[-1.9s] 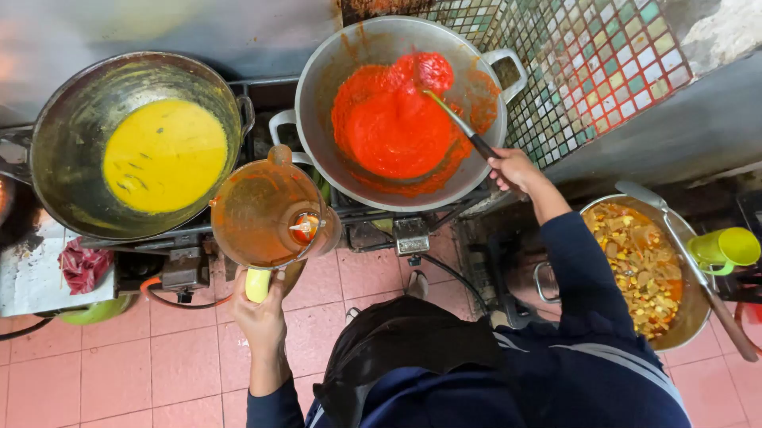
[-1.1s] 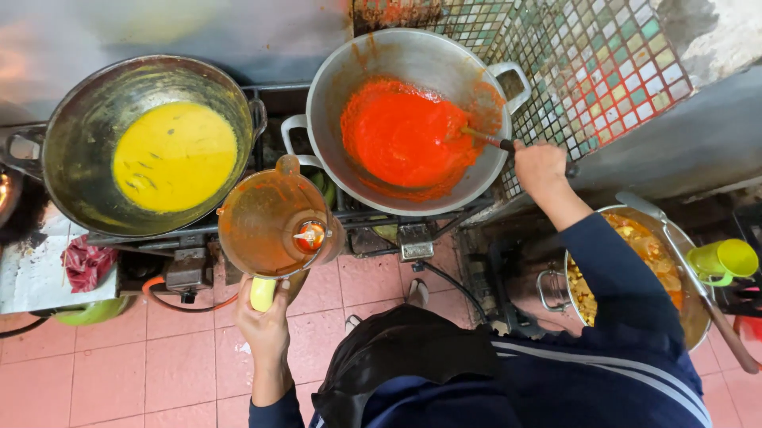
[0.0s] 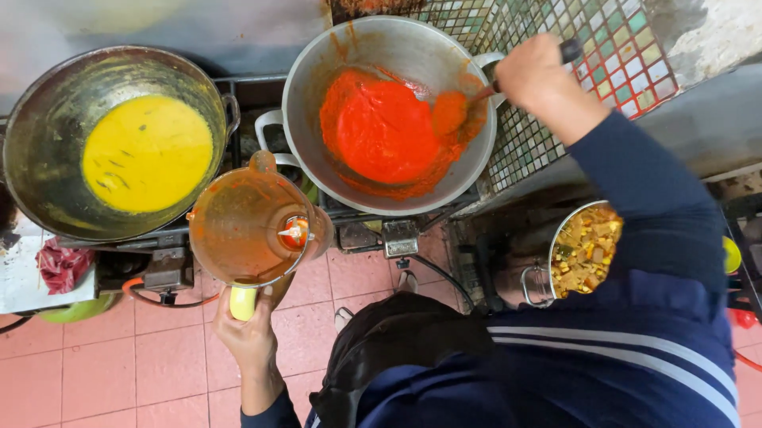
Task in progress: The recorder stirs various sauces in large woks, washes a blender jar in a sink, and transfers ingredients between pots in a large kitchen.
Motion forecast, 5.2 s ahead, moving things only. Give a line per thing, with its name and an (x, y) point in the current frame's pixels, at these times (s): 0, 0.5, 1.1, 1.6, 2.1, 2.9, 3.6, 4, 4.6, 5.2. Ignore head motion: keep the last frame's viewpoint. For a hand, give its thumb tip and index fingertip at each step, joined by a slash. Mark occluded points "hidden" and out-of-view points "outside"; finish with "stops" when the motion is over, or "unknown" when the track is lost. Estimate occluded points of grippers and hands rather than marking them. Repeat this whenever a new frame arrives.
long spatula with dark handle: (491, 90) (402, 141) (478, 99) (431, 171) (437, 136) (381, 157) (462, 236) (525, 288) hidden hidden
clear blender jar with yellow handle: (258, 231) (260, 230) (250, 241) (242, 247) (247, 252) (243, 265) (376, 300) (527, 426) outside outside
left hand: (267, 285)/(257, 277) (267, 285)/(257, 279) (257, 300)/(250, 291) (251, 303)/(241, 296) (250, 310)/(241, 301) (236, 324)/(230, 319) (339, 347)/(336, 340) outside outside outside
right hand: (516, 81)/(521, 79) (469, 147)/(453, 133) (511, 99)/(515, 102) (481, 188)/(468, 167) (462, 167)/(461, 155) (400, 192)/(407, 170) (485, 253)/(486, 236) outside/(574, 419) outside outside

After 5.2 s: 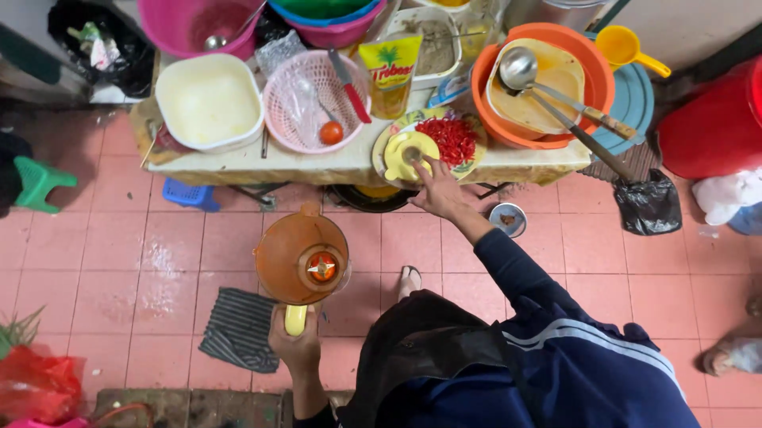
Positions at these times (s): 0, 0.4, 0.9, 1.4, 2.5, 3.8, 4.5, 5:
clear blender jar with yellow handle: (304, 260) (326, 201) (336, 164) (426, 174) outside outside outside outside
yellow blender lid: (411, 156) (409, 153) (424, 142) (539, 188) outside outside outside outside
left hand: (307, 306)/(296, 305) (316, 242)/(306, 238) (311, 199)/(305, 192) (378, 192)/(386, 176) outside outside outside outside
right hand: (411, 202)/(413, 159) (402, 181)/(393, 145) (422, 153)/(433, 121) (572, 209)/(564, 182) outside outside outside outside

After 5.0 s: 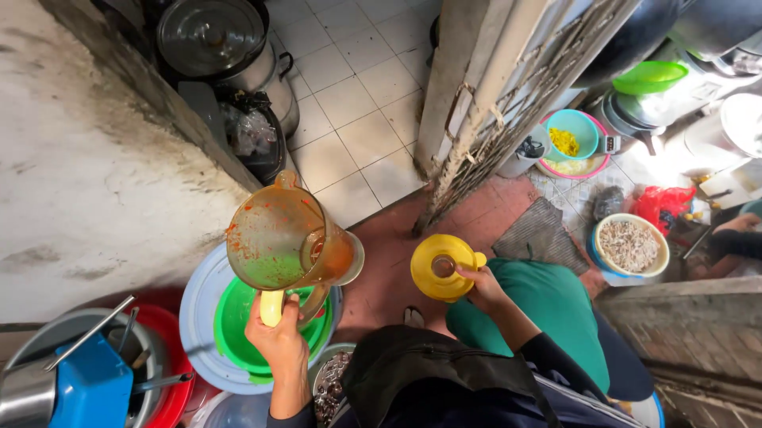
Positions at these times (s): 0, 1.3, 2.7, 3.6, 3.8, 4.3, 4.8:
clear blender jar with yellow handle: (290, 245) outside outside outside outside outside outside
yellow blender lid: (444, 266) outside outside outside outside outside outside
left hand: (294, 295)/(280, 283) outside outside outside outside outside outside
right hand: (459, 266)/(450, 259) outside outside outside outside outside outside

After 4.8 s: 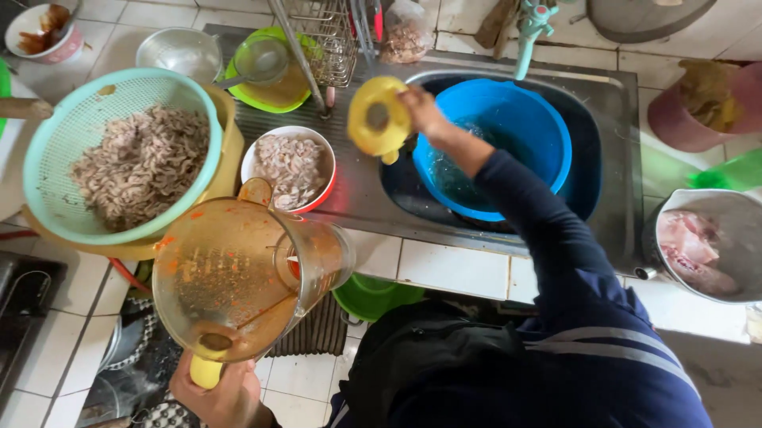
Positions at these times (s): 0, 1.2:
clear blender jar with yellow handle: (248, 277) (364, 158)
left hand: (239, 350)/(232, 339) (340, 216)/(328, 208)
right hand: (400, 92)/(395, 93) (564, 150)/(572, 137)

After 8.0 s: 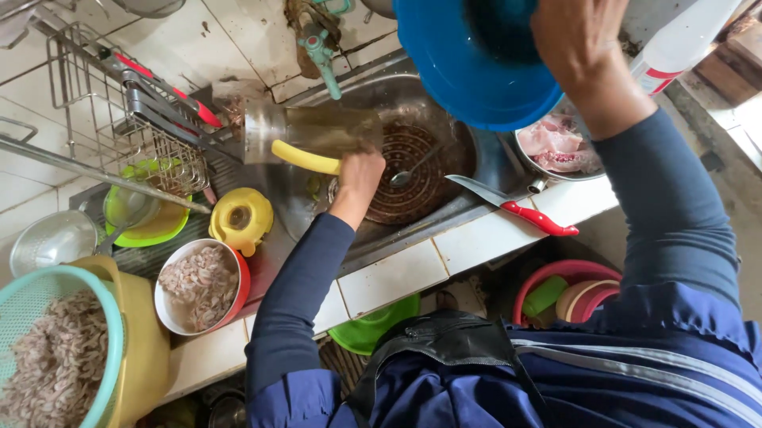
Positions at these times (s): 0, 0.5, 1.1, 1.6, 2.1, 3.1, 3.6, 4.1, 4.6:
clear blender jar with yellow handle: (312, 137) (306, 147) (343, 156) (324, 167) (301, 184) (344, 168) (364, 143) (350, 165) (358, 135)
blue plastic basin: (482, 42) (391, 110) (368, 137) (368, 137) (368, 137) (447, 39) (432, 41) (471, 46) (476, 45)
left hand: (367, 158)/(365, 144) (335, 152)/(334, 148) (345, 143)/(327, 133) (298, 155)/(287, 145) (276, 180)/(260, 177) (369, 178)/(372, 174) (378, 153)/(376, 153) (337, 139)/(323, 135) (333, 130)/(328, 129)
right hand: (557, 3)/outside (433, 62)/(436, 32) (358, 60)/(349, 49) (325, 32)/(327, 24) (316, 20)/(325, 13) outside outside outside outside

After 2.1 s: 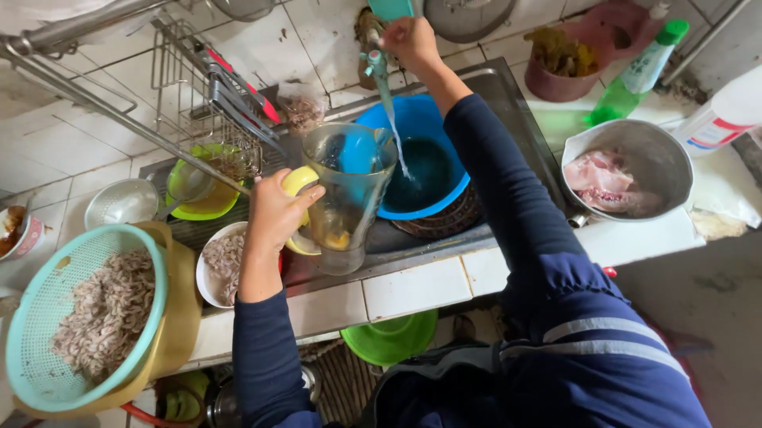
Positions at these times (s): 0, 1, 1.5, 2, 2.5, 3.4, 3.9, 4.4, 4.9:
clear blender jar with yellow handle: (343, 196) (384, 184) (406, 162) (390, 182) (402, 155) (387, 172) (378, 181) (363, 200) (343, 203)
blue plastic basin: (414, 157) (505, 78) (490, 81) (528, 88) (533, 88) (499, 98) (432, 137) (411, 157) (379, 176)
left hand: (321, 190)/(307, 185) (407, 197)/(410, 194) (419, 173)/(417, 173) (382, 156)/(368, 150) (379, 147)/(374, 145) (384, 169)/(368, 166) (376, 168)/(359, 167) (360, 164)/(335, 139) (385, 231)/(340, 184)
right hand: (379, 43)/(388, 37) (601, 5)/(590, 4) (602, 33)/(583, 22) (674, 38)/(650, 30) (675, 49)/(665, 31) (590, 49)/(577, 44) (476, 99)/(480, 80) (431, 111)/(436, 90) (380, 202)/(381, 183)

